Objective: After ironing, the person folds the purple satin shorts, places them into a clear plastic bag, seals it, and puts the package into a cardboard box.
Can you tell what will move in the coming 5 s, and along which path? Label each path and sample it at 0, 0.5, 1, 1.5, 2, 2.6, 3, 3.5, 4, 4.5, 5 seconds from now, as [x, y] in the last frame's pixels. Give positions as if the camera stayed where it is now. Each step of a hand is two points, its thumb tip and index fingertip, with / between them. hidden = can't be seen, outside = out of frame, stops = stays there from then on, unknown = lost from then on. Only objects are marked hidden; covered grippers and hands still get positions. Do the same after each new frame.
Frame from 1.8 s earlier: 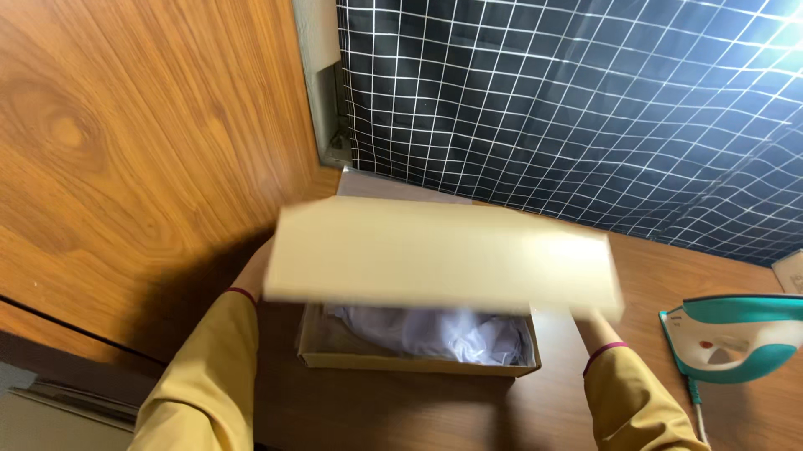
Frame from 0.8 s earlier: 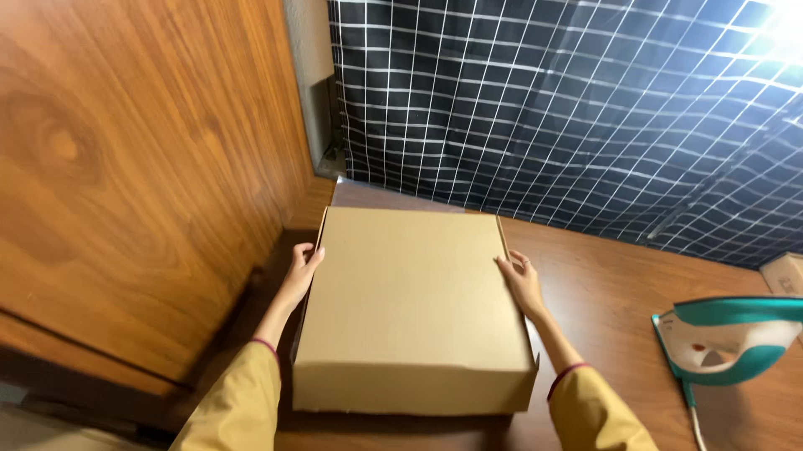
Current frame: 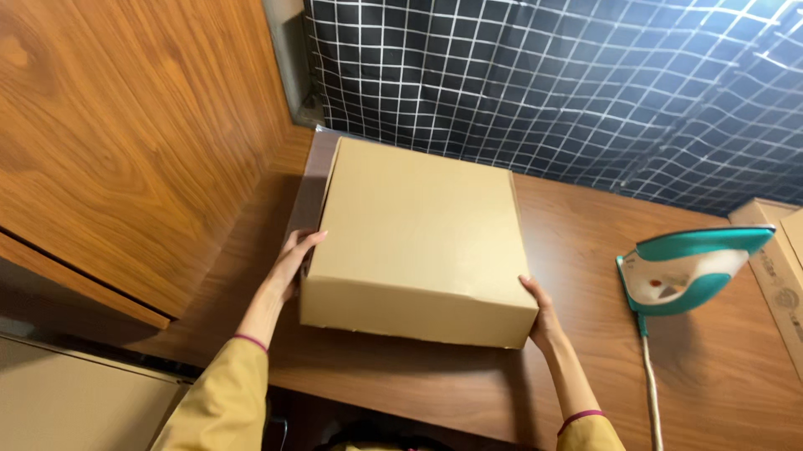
brown cardboard box: [420, 242] [478, 229] [476, 227] [476, 229] [481, 233] [483, 235] [485, 238] [486, 232] [485, 230] [485, 222] [485, 221]
left hand: [329, 233]/[316, 232] [396, 217]/[384, 218] [383, 236]/[374, 238] [381, 239]/[367, 246] [388, 246]/[369, 248] [385, 248]/[363, 252] [399, 245]/[397, 227] [434, 233]/[425, 209] [417, 290]/[425, 224] [460, 271]/[438, 224] [439, 224]/[427, 202]
right hand: [518, 276]/[511, 276] [576, 277]/[570, 279] [562, 288]/[560, 294] [560, 289]/[572, 311] [565, 291]/[573, 312] [566, 293]/[572, 313] [566, 292]/[588, 281] [517, 257]/[527, 240] [503, 320]/[516, 257] [486, 290]/[511, 251] [514, 302]/[530, 253]

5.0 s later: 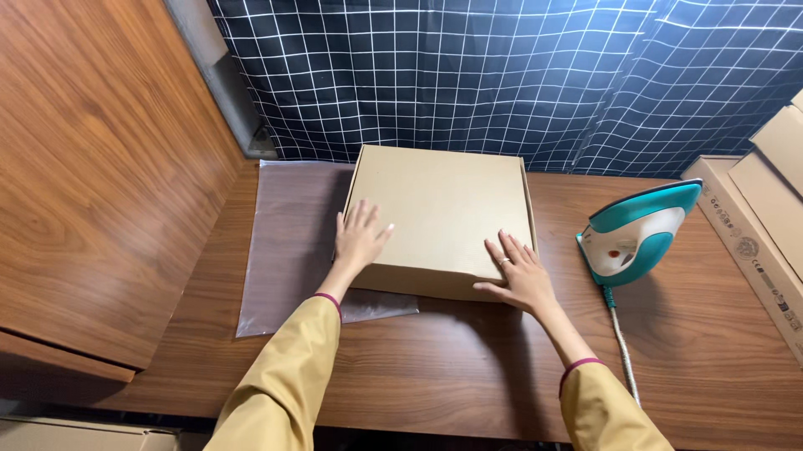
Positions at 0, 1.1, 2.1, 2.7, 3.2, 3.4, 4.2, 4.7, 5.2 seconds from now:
brown cardboard box: [439, 220] [437, 227] [347, 285] outside outside outside outside outside outside
left hand: [396, 231]/[383, 211] [362, 163]/[352, 151] [219, 350]/[241, 338] outside outside outside outside outside outside
right hand: [479, 295]/[487, 244] [505, 177]/[516, 163] [476, 309]/[461, 300] outside outside outside outside/[95, 434] outside outside

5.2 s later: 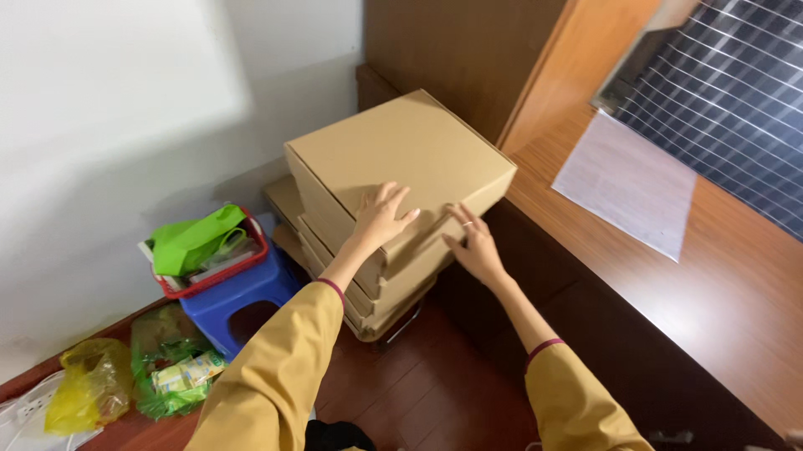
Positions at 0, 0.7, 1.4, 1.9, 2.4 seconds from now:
left hand: [414, 211]/[404, 187] [557, 238]/[559, 237] [757, 429]/[757, 441] outside outside
right hand: [449, 239]/[457, 206] [638, 338]/[636, 327] outside outside outside

